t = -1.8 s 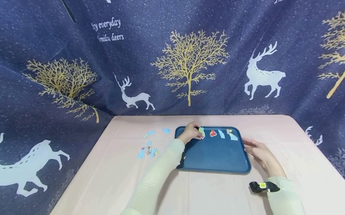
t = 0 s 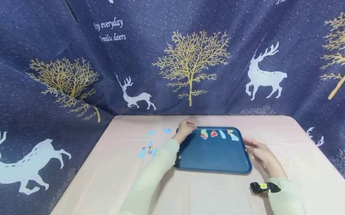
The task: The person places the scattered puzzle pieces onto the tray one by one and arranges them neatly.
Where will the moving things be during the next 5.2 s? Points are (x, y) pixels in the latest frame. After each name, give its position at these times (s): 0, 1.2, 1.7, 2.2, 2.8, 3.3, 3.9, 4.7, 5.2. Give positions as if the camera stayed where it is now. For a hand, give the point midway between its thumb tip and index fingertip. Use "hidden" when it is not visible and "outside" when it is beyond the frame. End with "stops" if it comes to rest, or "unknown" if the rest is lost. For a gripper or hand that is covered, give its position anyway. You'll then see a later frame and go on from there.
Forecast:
wide light blue puzzle piece: (167, 131) (167, 131) (167, 130) (167, 128) (168, 127) (176, 123) (192, 124) (196, 133) (196, 133)
left hand: (195, 126) (165, 130) (166, 131) (166, 129) (165, 126) (173, 121) (190, 122) (195, 131) (195, 132)

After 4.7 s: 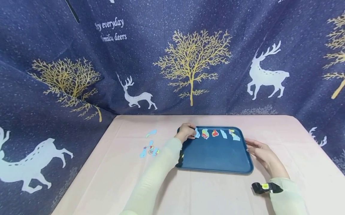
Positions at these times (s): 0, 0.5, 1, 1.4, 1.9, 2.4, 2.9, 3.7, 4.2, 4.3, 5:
curved blue and pale green puzzle piece: (151, 133) (151, 133) (151, 133) (151, 133) (151, 133) (151, 133) (151, 133) (152, 133) (151, 133) (151, 133) (161, 129)
left hand: (196, 131) (196, 132) (196, 132) (191, 127) (174, 123) (152, 124) (148, 130) (151, 133) (151, 133) (151, 133) (159, 128)

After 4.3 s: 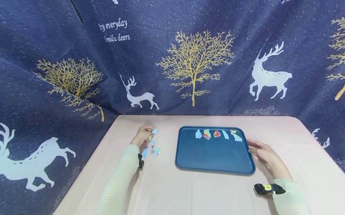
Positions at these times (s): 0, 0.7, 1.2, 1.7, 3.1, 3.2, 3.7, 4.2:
curved blue and pale green puzzle piece: (153, 133) (163, 129) (176, 127) (188, 127) (192, 133) stops
left hand: (153, 133) (161, 128) (175, 125) (186, 125) (190, 132) (190, 132) (190, 131) (186, 127)

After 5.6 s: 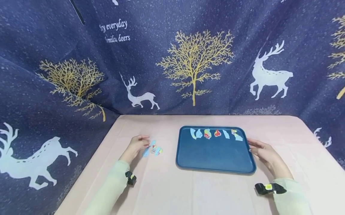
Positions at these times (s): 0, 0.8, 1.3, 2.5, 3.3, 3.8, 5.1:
blue puzzle piece with red tip: (147, 152) (146, 151) (146, 150) (160, 140) (178, 132) (184, 132) (186, 134)
left hand: (148, 140) (144, 151) (145, 151) (157, 137) (176, 129) (183, 130) (183, 130)

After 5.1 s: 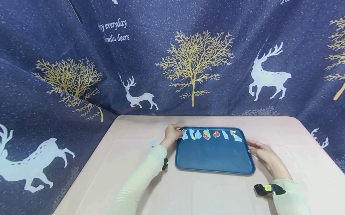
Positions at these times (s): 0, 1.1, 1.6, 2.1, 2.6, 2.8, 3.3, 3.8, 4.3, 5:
long cartoon face puzzle piece: (153, 145) (153, 145) (153, 147) (154, 147) (157, 141) (162, 138) (185, 129) (207, 127) (224, 132) (236, 140)
left hand: (182, 131) (152, 140) (153, 146) (153, 145) (154, 138) (160, 134) (184, 127) (206, 126) (223, 131) (236, 138)

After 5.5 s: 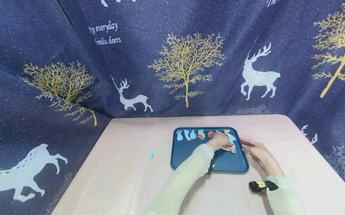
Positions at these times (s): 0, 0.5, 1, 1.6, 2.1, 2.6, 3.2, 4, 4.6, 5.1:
blue puzzle piece with yellow patch: (153, 155) (153, 155) (153, 155) (153, 155) (153, 155) (153, 155) (153, 154) (160, 143) (190, 133) (210, 131)
left hand: (232, 145) (231, 146) (223, 135) (184, 127) (157, 139) (151, 152) (152, 155) (159, 140) (188, 130) (208, 130)

